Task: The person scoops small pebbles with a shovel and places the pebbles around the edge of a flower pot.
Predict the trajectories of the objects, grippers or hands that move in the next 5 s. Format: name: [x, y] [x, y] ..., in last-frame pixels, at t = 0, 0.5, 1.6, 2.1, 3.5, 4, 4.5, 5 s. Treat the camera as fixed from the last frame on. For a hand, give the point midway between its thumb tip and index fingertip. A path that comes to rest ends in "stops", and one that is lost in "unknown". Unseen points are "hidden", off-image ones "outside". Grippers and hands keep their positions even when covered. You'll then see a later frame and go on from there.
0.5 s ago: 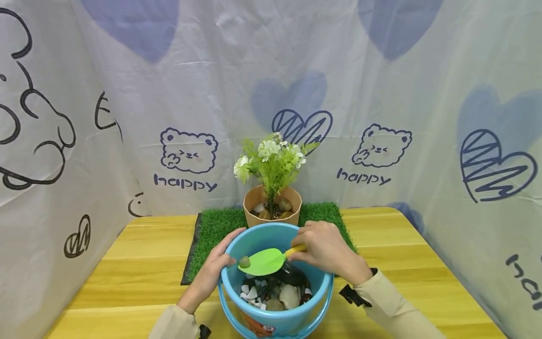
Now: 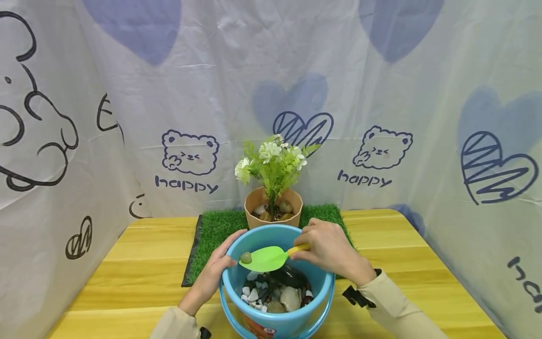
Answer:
green toy shovel with yellow handle: [277, 257] [280, 252] [281, 251] [281, 250] [282, 249] [287, 229] [297, 212] [303, 210]
small olive-brown pebble: [246, 257] [248, 249] [255, 247] [252, 246] [252, 245] [257, 224] [269, 206] [279, 205]
right hand: [291, 251] [292, 246] [294, 248] [294, 247] [296, 245] [302, 228] [307, 212] [310, 209]

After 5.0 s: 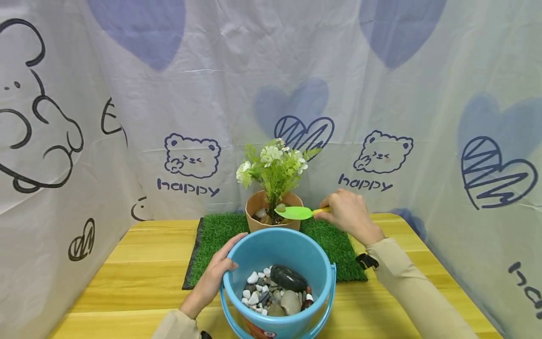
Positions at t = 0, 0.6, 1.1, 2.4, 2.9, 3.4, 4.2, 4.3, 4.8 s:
green toy shovel with yellow handle: [304, 213] [305, 212] [306, 213] [294, 228] [292, 234] [301, 255] [314, 281] [311, 280] [290, 277]
large beige oval pebble: [290, 302] [290, 302] [290, 302] [290, 302] [290, 302] [290, 302] [289, 302] [284, 300] [262, 297]
right hand: [311, 212] [312, 212] [315, 213] [306, 229] [306, 233] [312, 245] [317, 256] [316, 255] [300, 262]

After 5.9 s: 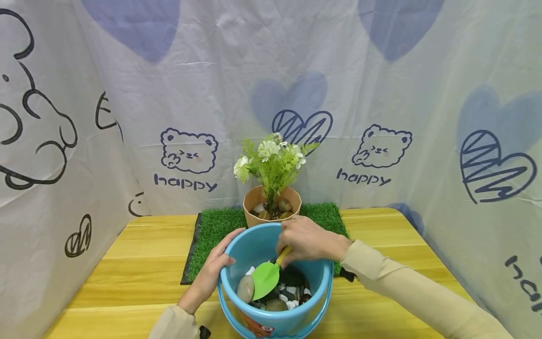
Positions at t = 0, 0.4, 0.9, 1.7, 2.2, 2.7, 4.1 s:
green toy shovel with yellow handle: [271, 272] [271, 267] [271, 257] stops
large beige oval pebble: [246, 288] [244, 281] [243, 267] stops
right hand: [279, 259] [280, 254] [280, 246] stops

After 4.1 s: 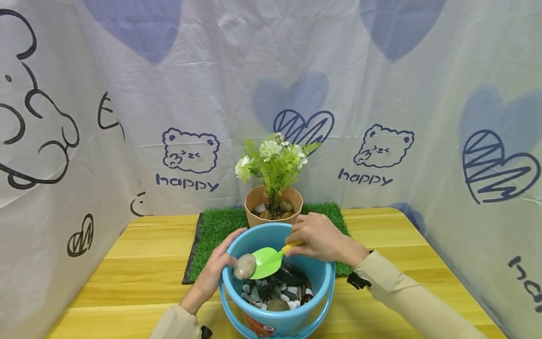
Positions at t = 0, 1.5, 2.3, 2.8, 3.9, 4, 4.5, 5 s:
green toy shovel with yellow handle: [274, 259] [293, 223] [289, 207] [282, 208] [278, 204] [279, 204] [286, 203] [284, 207]
large beige oval pebble: [245, 266] [265, 222] [265, 206] [260, 208] [255, 209] stops
right hand: [283, 248] [304, 218] [297, 206] [291, 206] [285, 200] [286, 199] [292, 204] [293, 207]

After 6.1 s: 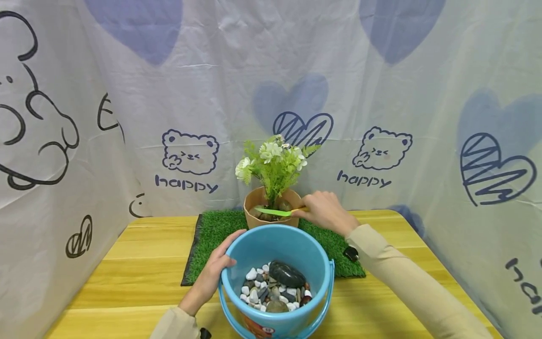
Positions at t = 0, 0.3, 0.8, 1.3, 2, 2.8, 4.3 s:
green toy shovel with yellow handle: [282, 213] [284, 211] [285, 218] [285, 227] [287, 241] [282, 250] [291, 274]
right hand: [293, 213] [293, 212] [295, 217] [297, 228] [300, 238] [297, 248] [302, 260]

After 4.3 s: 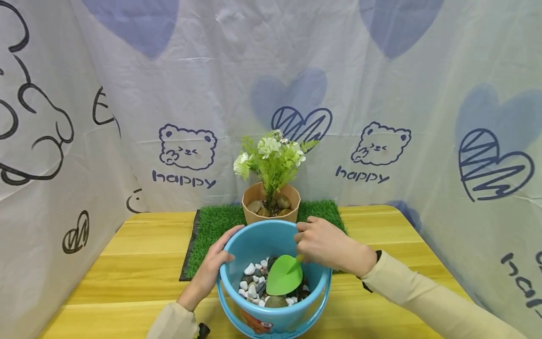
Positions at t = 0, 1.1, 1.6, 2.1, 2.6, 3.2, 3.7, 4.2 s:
green toy shovel with yellow handle: [289, 269] [297, 272] [299, 279] [290, 278] [290, 277] [277, 278] [269, 259] [275, 256]
large brown round pebble: [275, 302] [275, 302] [275, 302] [269, 299] [267, 298] [262, 297] [246, 274] [250, 275]
right hand: [300, 256] [306, 250] [306, 261] [297, 263] [296, 260] [283, 261] [278, 248] [285, 246]

